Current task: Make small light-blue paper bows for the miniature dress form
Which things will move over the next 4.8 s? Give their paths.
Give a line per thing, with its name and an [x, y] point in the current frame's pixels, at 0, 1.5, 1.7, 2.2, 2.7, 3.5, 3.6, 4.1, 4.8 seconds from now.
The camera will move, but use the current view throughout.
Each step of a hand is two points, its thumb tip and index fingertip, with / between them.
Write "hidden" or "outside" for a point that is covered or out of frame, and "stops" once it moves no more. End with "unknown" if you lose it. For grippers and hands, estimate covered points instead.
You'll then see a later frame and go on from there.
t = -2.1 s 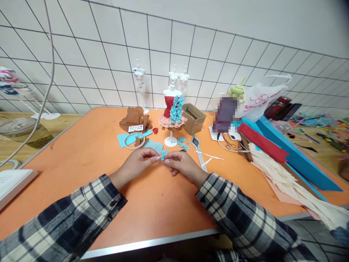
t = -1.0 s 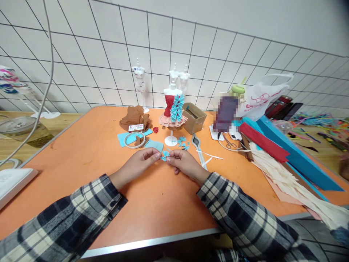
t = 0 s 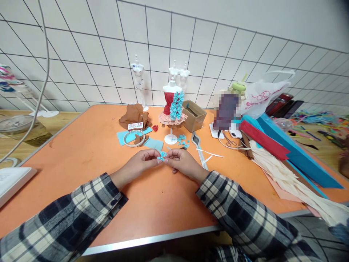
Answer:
right hand: [163, 161]/[166, 161] [164, 161]/[164, 161] [166, 162]/[166, 163] [165, 162]/[166, 162] [165, 160]/[166, 161] [163, 159]/[166, 161] [165, 157]/[166, 157] [165, 158]/[166, 158] [166, 154]/[169, 155]

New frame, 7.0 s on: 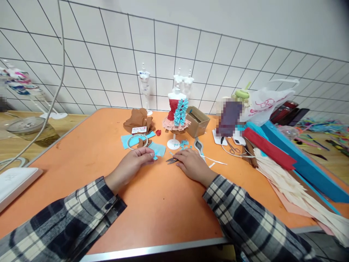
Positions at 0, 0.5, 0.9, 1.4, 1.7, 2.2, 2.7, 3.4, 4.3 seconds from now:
small light-blue paper bow: [155, 155] [160, 164] [163, 166] [163, 166] [164, 167] stops
black-handled thread snips: [173, 160] [174, 163] [170, 169] stops
left hand: [156, 154]/[155, 155] [162, 163]/[161, 164] [162, 166]/[163, 166] [163, 165]/[164, 166] [164, 167]/[164, 168] stops
right hand: [177, 163]/[174, 159] [178, 165]/[177, 163] [173, 164]/[177, 178] [172, 166]/[179, 179] [171, 165]/[175, 178] stops

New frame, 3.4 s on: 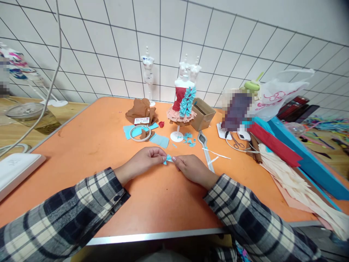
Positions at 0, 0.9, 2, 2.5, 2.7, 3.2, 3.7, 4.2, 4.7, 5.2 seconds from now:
small light-blue paper bow: [168, 159] [168, 160] [170, 155] [189, 135] [186, 134] [184, 132] [185, 133] stops
black-handled thread snips: [172, 161] [172, 161] [182, 156] [182, 156] [182, 156] [182, 156] [182, 156] [177, 158] [179, 143] [185, 145]
light-blue paper sheet: [160, 140] [160, 140] [160, 140] [160, 140] [160, 140] [160, 140] [160, 140] [159, 159] [158, 150] [167, 153]
left hand: [168, 159]/[167, 160] [168, 159]/[167, 160] [169, 154]/[167, 150] [169, 155]/[168, 154] [168, 155]/[170, 156] [169, 152]/[170, 155] [140, 133]/[140, 132] [160, 151]/[164, 151] [158, 142]/[155, 143] [166, 147]/[162, 147]
right hand: [173, 158]/[178, 170] [172, 159]/[176, 170] [175, 152]/[173, 154] [192, 137]/[192, 138] [190, 132]/[189, 133] [186, 130]/[186, 130] [185, 140]/[181, 140] [183, 160]/[180, 158] [183, 148]/[181, 146] [173, 151]/[177, 149]

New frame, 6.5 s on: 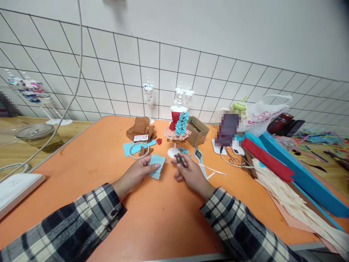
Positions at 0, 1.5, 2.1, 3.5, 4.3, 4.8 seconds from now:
black-handled thread snips: [181, 160] [174, 169] [170, 175] [167, 174] stops
left hand: [161, 165]/[163, 162] [161, 166]/[164, 161] [161, 163]/[162, 164] [165, 172]/[168, 167] [165, 172]/[167, 167] [165, 165]/[164, 170]
right hand: [177, 165]/[175, 156] [174, 172]/[168, 168] [171, 173]/[170, 180] [170, 171]/[167, 181] [169, 171]/[170, 181] [169, 173]/[170, 183]

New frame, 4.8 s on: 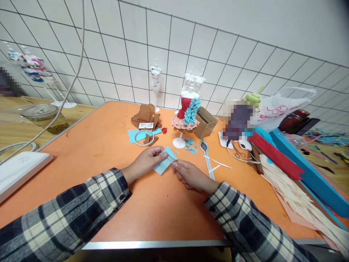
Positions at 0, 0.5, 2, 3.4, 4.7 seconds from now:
left hand: [170, 154]/[168, 159] [171, 153]/[169, 159] [170, 151]/[168, 157] [172, 157]/[172, 162] [171, 164]/[175, 153]

